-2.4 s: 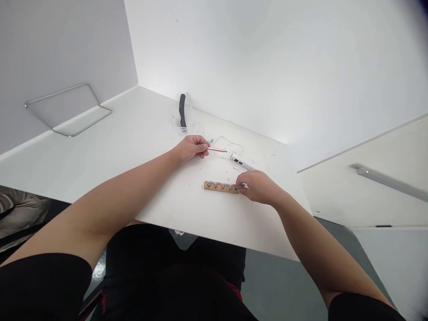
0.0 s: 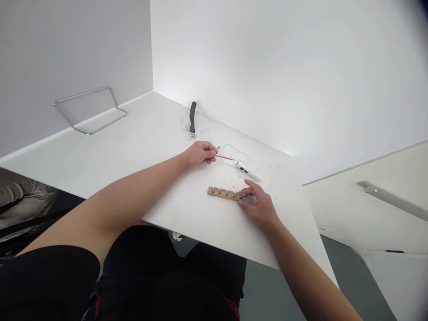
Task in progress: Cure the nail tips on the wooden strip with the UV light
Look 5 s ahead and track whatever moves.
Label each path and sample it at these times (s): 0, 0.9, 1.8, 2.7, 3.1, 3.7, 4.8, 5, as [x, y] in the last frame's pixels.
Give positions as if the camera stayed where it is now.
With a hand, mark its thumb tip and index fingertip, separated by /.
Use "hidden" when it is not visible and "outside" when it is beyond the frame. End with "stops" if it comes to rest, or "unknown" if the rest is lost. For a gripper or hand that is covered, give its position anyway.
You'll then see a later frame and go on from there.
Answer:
wooden strip with nail tips: [225, 193] [224, 194] [242, 206] [279, 178] [273, 162] stops
thin pink nail tool: [222, 157] [221, 157] [221, 156] [220, 157] [220, 158] [221, 160] [217, 149] [222, 151]
left hand: [216, 154]/[216, 154] [217, 153]/[216, 154] [216, 153]/[215, 154] [216, 154]/[214, 154] [216, 154]/[215, 155] [216, 157]/[215, 158] [214, 157]/[208, 155] [218, 160]/[212, 158]
right hand: [243, 200]/[245, 180] [241, 200]/[242, 180] [260, 217]/[260, 198] [285, 190]/[293, 187] [275, 171]/[283, 168] [278, 165]/[285, 163] [294, 164]/[296, 164] [300, 169]/[307, 169]

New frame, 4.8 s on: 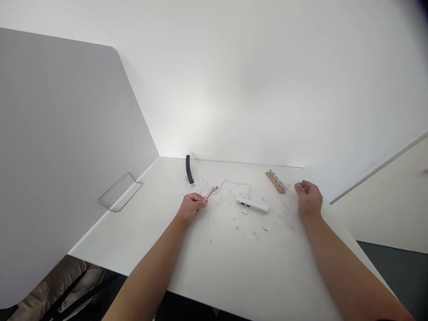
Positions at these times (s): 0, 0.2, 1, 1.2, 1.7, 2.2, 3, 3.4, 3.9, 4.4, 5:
thin pink nail tool: [208, 195] [213, 196] [234, 229] [233, 226] [232, 229] [233, 229] [233, 226] [233, 223] stops
left hand: [207, 204]/[201, 204] [210, 206]/[206, 206] [227, 234]/[225, 233] [226, 230]/[225, 229] [225, 230]/[223, 228] [225, 230]/[223, 229] [223, 223]/[222, 222] [219, 222]/[220, 216] [221, 221]/[221, 216] [221, 220]/[220, 215] [221, 219]/[219, 219]
right hand: [297, 184]/[303, 181] [300, 190]/[311, 187] [243, 226]/[238, 227] [244, 224]/[238, 228] [243, 229]/[253, 241] [242, 228]/[255, 241] [245, 226]/[257, 240] [248, 224]/[255, 238] [250, 222]/[253, 236] stops

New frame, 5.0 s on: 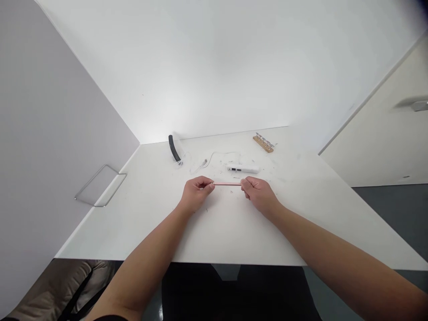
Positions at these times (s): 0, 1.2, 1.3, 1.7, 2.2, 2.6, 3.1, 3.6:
right hand: [243, 180]/[246, 193] [242, 181]/[246, 193] [243, 181]/[246, 193] [242, 182]/[246, 193] [240, 185]/[244, 195] [238, 188]/[242, 198] [236, 192]/[237, 196] [230, 194]/[233, 195]

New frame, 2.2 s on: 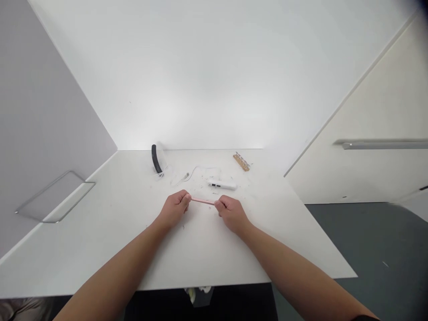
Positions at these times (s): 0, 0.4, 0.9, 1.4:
right hand: [216, 202]/[220, 212] [215, 204]/[218, 214] [213, 208]/[213, 212] [207, 209]/[209, 211]

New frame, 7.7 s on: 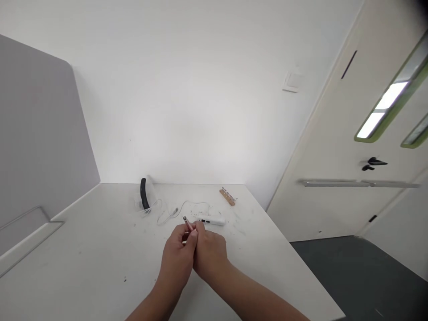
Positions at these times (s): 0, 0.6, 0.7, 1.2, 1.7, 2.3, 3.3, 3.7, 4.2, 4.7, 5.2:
wooden strip with nail tips: [227, 196] [225, 197] [225, 196] [242, 221] [183, 248] [179, 246] stops
thin pink nail tool: [189, 226] [146, 211] [148, 212] [140, 212] [147, 213] [148, 213] stops
white UV light pen: [211, 221] [211, 221] [211, 221] [211, 221] [211, 221] [210, 219] [229, 232] [221, 237] [218, 237] [217, 232] [216, 230]
left hand: [196, 230]/[198, 230] [151, 214]/[153, 215] [153, 216]/[155, 218] [144, 216]/[147, 215] [148, 218]/[153, 218] [147, 217]/[151, 218] [148, 216]/[151, 216] stops
right hand: [193, 237]/[193, 232] [229, 203]/[237, 195] [228, 202]/[234, 193] [249, 225]/[253, 212] [197, 252]/[197, 228] [207, 220]/[208, 213] [226, 234]/[226, 231] [223, 242]/[218, 233] [222, 241]/[215, 232] [217, 235]/[219, 218] [217, 231]/[223, 212]

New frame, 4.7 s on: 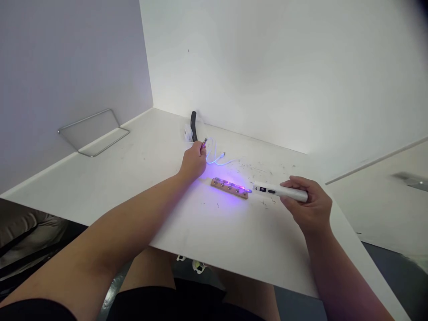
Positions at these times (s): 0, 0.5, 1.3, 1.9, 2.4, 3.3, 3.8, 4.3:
white UV light pen: [280, 192] [281, 189] [281, 189] [281, 188] [275, 184] [247, 165] [248, 163] [267, 169]
right hand: [281, 195]/[290, 179] [284, 191]/[299, 174] [284, 190]/[298, 173] [286, 188]/[301, 172] [277, 184]/[292, 166] [243, 164]/[256, 141] [245, 160]/[257, 133] [265, 165]/[267, 140]

